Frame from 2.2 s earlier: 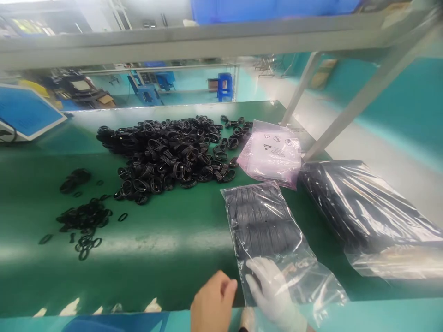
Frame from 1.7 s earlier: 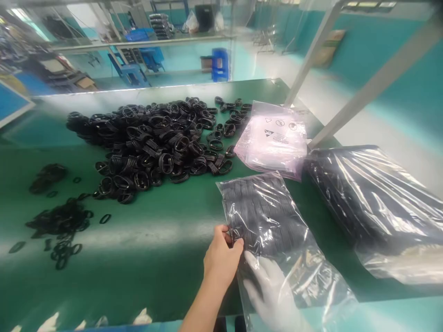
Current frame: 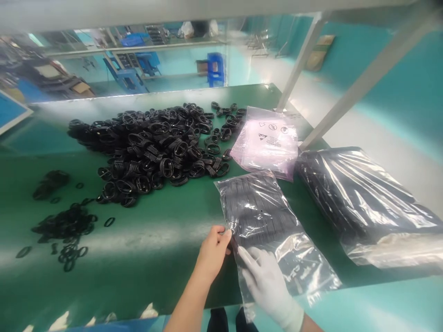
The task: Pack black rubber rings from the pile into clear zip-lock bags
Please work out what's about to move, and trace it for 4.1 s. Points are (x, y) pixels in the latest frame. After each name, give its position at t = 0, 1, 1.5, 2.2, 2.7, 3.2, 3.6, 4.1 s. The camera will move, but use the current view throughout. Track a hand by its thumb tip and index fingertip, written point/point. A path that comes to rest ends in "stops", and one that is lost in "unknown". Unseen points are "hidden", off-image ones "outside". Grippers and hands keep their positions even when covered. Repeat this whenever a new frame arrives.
right hand: (249, 268)/(238, 249) (245, 279)/(236, 264) (247, 273)/(240, 246) (257, 271)/(248, 241) (258, 270)/(250, 239) (271, 271)/(261, 262) (269, 261)/(263, 248) (279, 262)/(274, 242)

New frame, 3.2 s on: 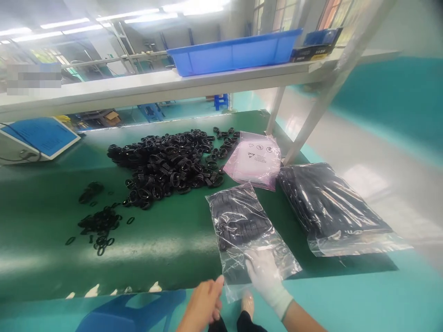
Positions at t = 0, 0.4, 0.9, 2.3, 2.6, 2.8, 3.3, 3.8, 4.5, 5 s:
clear zip-lock bag of black rings: (248, 235) (246, 236) (246, 234) (246, 234) (246, 234) (246, 234) (236, 225) (231, 220) (190, 221) (190, 221)
small bundle of black rubber rings: hidden hidden hidden hidden hidden hidden hidden hidden (125, 202) (159, 229)
left hand: (228, 278)/(227, 297) (231, 285)/(229, 299) (218, 268)/(218, 276) (207, 234)/(209, 228) (202, 259)/(204, 268) (180, 251)/(181, 257) (221, 274)/(217, 286) (199, 259)/(196, 267) (127, 208)/(129, 207) (149, 233)/(157, 231)
right hand: (250, 260)/(244, 254) (250, 253)/(246, 243) (258, 254)/(256, 239) (270, 294)/(268, 288) unknown

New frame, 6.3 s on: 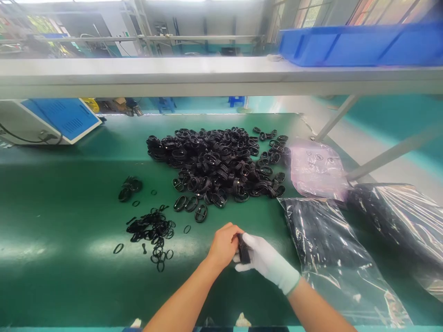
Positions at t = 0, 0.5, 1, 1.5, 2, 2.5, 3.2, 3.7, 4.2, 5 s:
stack of black rubber rings: (243, 249) (252, 242) (249, 233) (247, 236) (247, 235) (247, 238) (244, 236) (244, 238) (242, 237) (241, 239)
small bundle of black rubber rings: (232, 238) (232, 238) (234, 241) (243, 237) hidden hidden hidden hidden hidden hidden
small bundle of black rubber rings: (201, 214) (201, 214) (201, 214) (201, 214) (201, 214) (201, 214) (235, 235) hidden hidden hidden
small bundle of black rubber rings: hidden hidden hidden hidden hidden hidden (218, 200) (218, 200) (220, 202) (232, 239)
left hand: (234, 240)/(247, 238) (219, 237)/(221, 225) (235, 251)/(233, 228) (246, 253)/(245, 224) (245, 252)/(244, 224) (245, 254)/(243, 225) (239, 253)/(237, 225) (242, 257)/(238, 228) (215, 200)/(222, 196) (233, 242)/(230, 242)
right hand: (244, 237)/(236, 244) (257, 238)/(247, 233) (247, 239)/(249, 228) (250, 236)/(246, 230) (250, 235)/(244, 229) (245, 237)/(246, 230) (246, 236)/(246, 231) (243, 237)/(247, 231) stops

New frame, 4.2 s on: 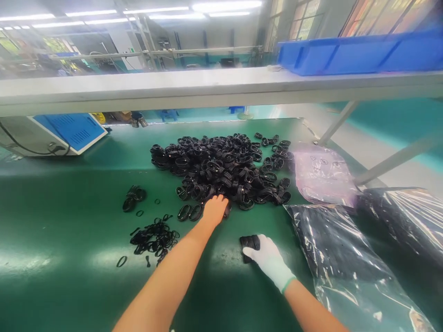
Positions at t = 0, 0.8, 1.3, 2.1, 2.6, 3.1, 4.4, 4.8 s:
small bundle of black rubber rings: (225, 210) (239, 249) hidden hidden hidden hidden hidden hidden
small bundle of black rubber rings: hidden hidden hidden (217, 244) (218, 242) (232, 251) hidden hidden
left hand: (220, 208)/(227, 204) (240, 253)/(237, 254) (231, 248)/(232, 246) (216, 252)/(216, 239) (216, 253)/(217, 238) (233, 257)/(232, 247) (242, 277)/(236, 246) (236, 275)/(235, 248)
right hand: (249, 249)/(254, 240) (249, 248)/(255, 242) (243, 249)/(255, 244) (244, 249)/(254, 244) (244, 248)/(254, 244) (243, 248)/(255, 243) (245, 254)/(258, 238) (241, 267)/(261, 235)

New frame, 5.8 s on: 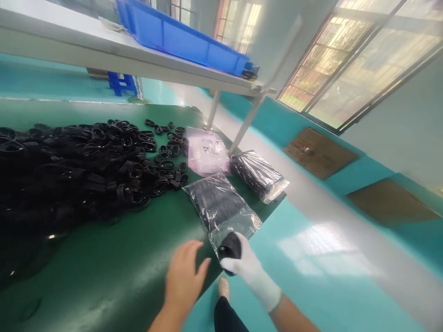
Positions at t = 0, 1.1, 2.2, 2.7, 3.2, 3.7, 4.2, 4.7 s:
clear zip-lock bag of black rings: (221, 210) (233, 207) (227, 213) stops
stack of black rubber rings: (230, 251) (232, 243) (234, 229) (234, 229) (239, 224) (238, 223) (239, 220) (237, 219)
left hand: (205, 262)/(201, 248) (241, 233)/(241, 231) (241, 242)/(236, 227) (241, 237)/(231, 225) (246, 232)/(237, 222) stops
right hand: (226, 263)/(235, 235) (249, 244)/(249, 216) (238, 226)/(250, 208) (253, 228)/(252, 211) (260, 232)/(260, 214) (263, 234)/(256, 222) (257, 229)/(242, 217) (257, 233)/(241, 222)

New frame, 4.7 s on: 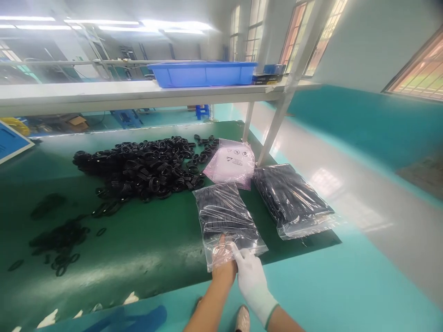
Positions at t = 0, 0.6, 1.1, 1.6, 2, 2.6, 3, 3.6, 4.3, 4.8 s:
handful of black rubber rings: hidden hidden hidden hidden (183, 185) (183, 190) (143, 216) (140, 220) stops
short stack of black rubber rings: hidden hidden hidden hidden hidden hidden hidden (90, 234) (80, 249) (87, 251)
right hand: (248, 265)/(233, 243) (246, 268)/(232, 246) (224, 290)/(217, 266) (168, 233)/(170, 234) (188, 174)/(193, 173) (183, 180)/(198, 175) (154, 199)/(166, 194) (129, 243)/(132, 238) (60, 262)/(77, 241) (66, 254)/(76, 245)

